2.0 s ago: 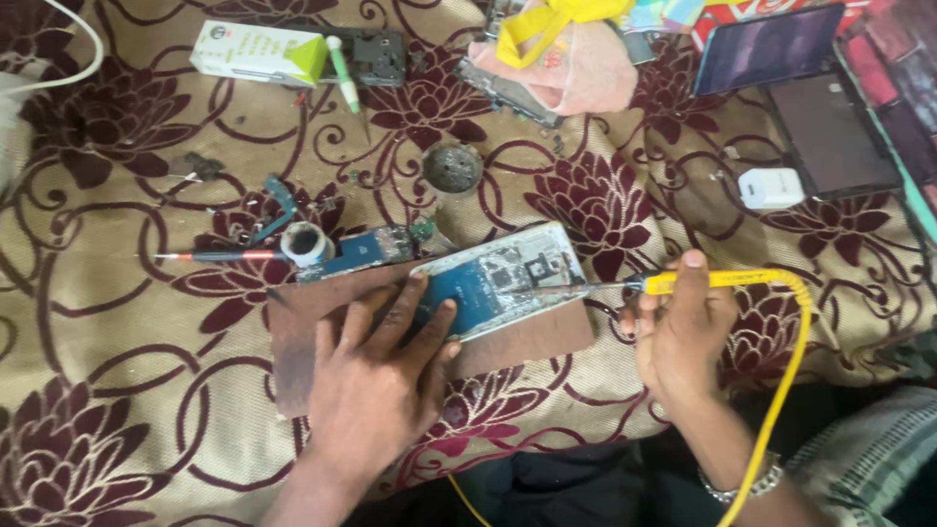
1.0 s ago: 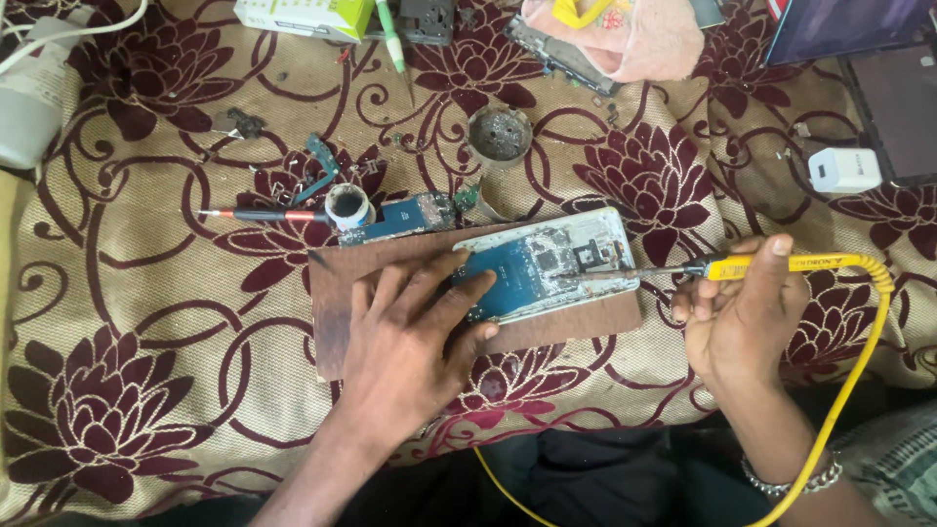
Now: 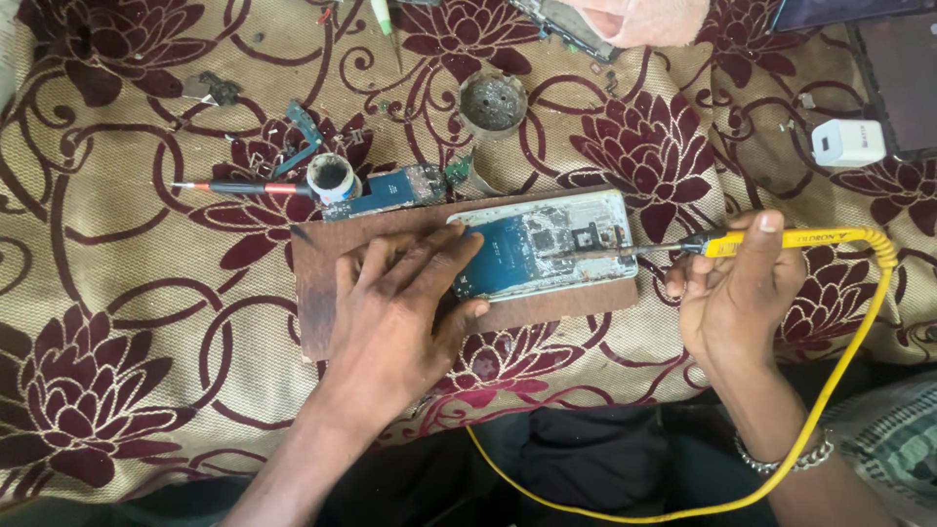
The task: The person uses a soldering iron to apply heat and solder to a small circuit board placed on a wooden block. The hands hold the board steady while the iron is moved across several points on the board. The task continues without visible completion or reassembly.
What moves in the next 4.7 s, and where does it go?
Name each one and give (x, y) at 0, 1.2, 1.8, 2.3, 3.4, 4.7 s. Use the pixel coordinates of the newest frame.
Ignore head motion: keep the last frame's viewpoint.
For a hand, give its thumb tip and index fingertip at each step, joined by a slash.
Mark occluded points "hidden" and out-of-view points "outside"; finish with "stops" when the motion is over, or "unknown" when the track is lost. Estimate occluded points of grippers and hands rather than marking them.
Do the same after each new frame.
left hand: (479, 312)/(472, 239) (485, 309)/(467, 238) (483, 309)/(468, 241) (471, 307)/(463, 239) (483, 308)/(451, 231) (487, 307)/(454, 235)
right hand: (784, 217)/(736, 227) (786, 224)/(733, 247) (807, 220)/(752, 238) (807, 218)/(760, 233) (796, 212)/(750, 236) (773, 211)/(732, 228)

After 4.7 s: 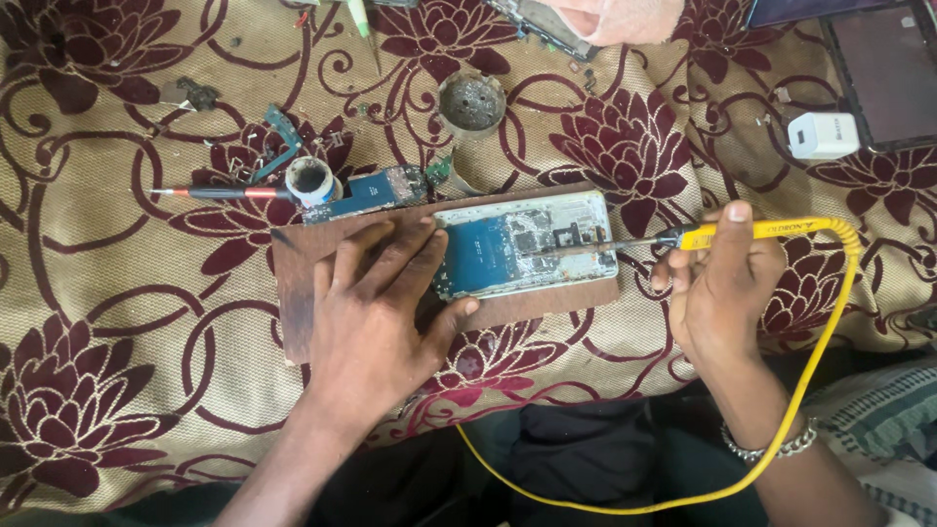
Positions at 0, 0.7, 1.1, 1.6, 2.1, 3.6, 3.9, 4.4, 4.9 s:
white phone frame with blue circuit board: (524, 246) (524, 244) (524, 244) (524, 245) (525, 243) (515, 231) stops
right hand: (746, 207)/(709, 224) (765, 208)/(714, 211) (757, 212)/(710, 206) (759, 211)/(710, 209) (782, 212)/(717, 215) (798, 213)/(723, 227) stops

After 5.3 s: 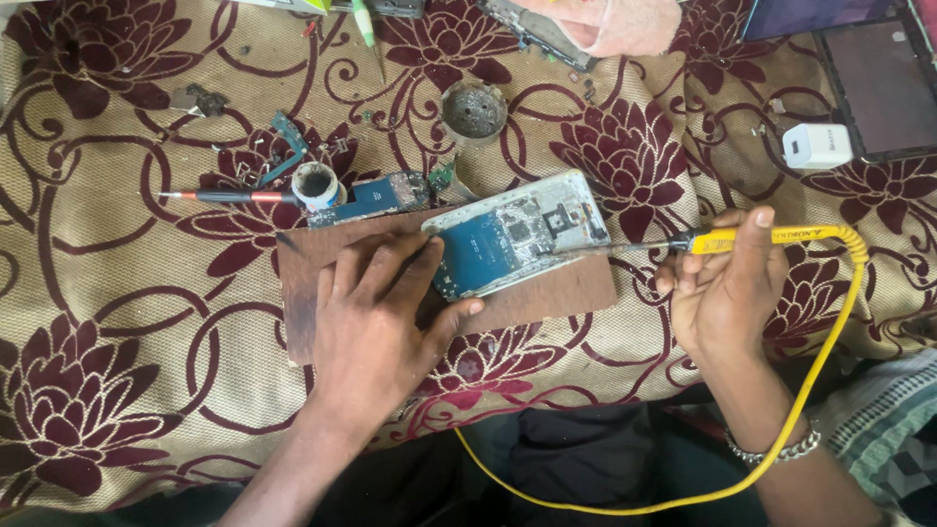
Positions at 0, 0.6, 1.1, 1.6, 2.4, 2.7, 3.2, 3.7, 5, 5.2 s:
yellow soldering iron: (713, 242) (712, 245) (711, 244) (687, 252) (729, 246) stops
right hand: (778, 218)/(721, 232) (756, 215)/(719, 232) (749, 216)/(719, 232) (729, 222)/(696, 236) (778, 217)/(743, 232) stops

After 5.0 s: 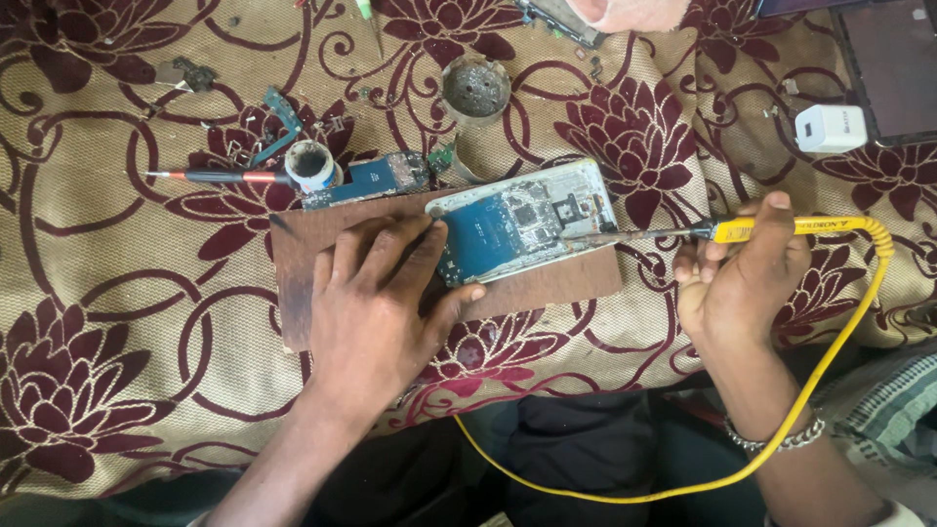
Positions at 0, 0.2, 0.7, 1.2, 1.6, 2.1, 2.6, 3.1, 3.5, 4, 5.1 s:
yellow soldering iron: (732, 230) (732, 230) (730, 230) (729, 230) (725, 228) (712, 229) (720, 228) (701, 220) (714, 215) (696, 223) (706, 222)
right hand: (786, 197)/(747, 215) (787, 196)/(748, 214) (786, 196)/(745, 215) (787, 196)/(742, 216) (779, 197)/(738, 215) (759, 197)/(720, 218) (767, 198)/(726, 217) (746, 192)/(706, 215) (768, 189)/(717, 207) (752, 198)/(705, 205) (761, 206)/(718, 205)

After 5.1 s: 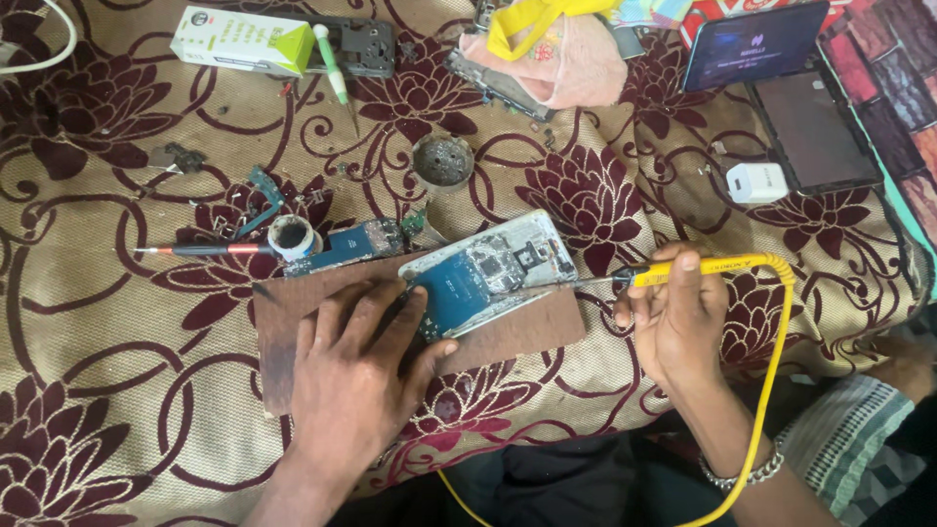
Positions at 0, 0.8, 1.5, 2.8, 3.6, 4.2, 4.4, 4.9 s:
right hand: (697, 258)/(662, 258) (708, 254)/(668, 257) (698, 260)/(664, 244) (718, 251)/(677, 263) (705, 252)/(673, 264) (721, 250)/(673, 249) (707, 254)/(667, 244) (694, 260)/(657, 246)

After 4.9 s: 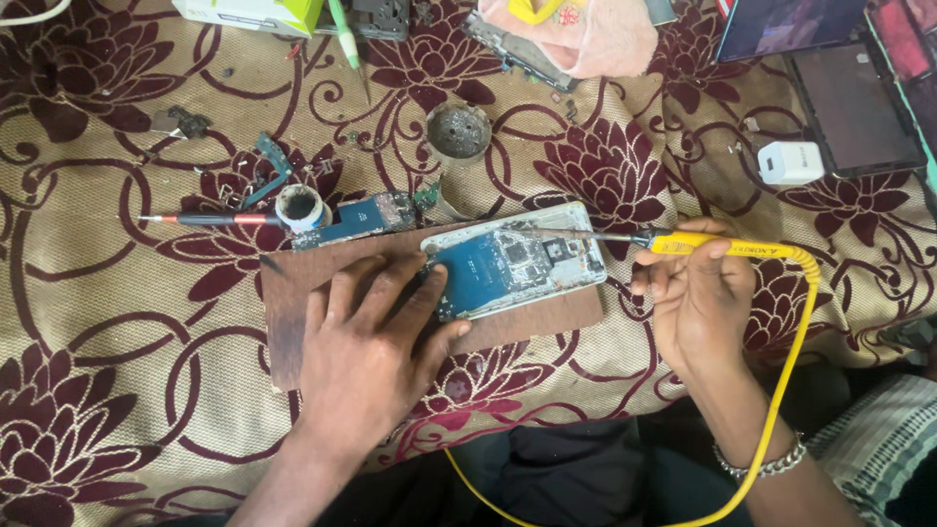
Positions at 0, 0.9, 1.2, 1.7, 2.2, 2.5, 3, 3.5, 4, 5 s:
right hand: (725, 243)/(684, 227) (757, 237)/(696, 239) (749, 236)/(692, 246) (746, 237)/(693, 242) (739, 239)/(693, 241) (746, 236)/(693, 247) (741, 235)/(694, 239) (753, 235)/(698, 232) (733, 238)/(687, 227) (737, 231)/(690, 229)

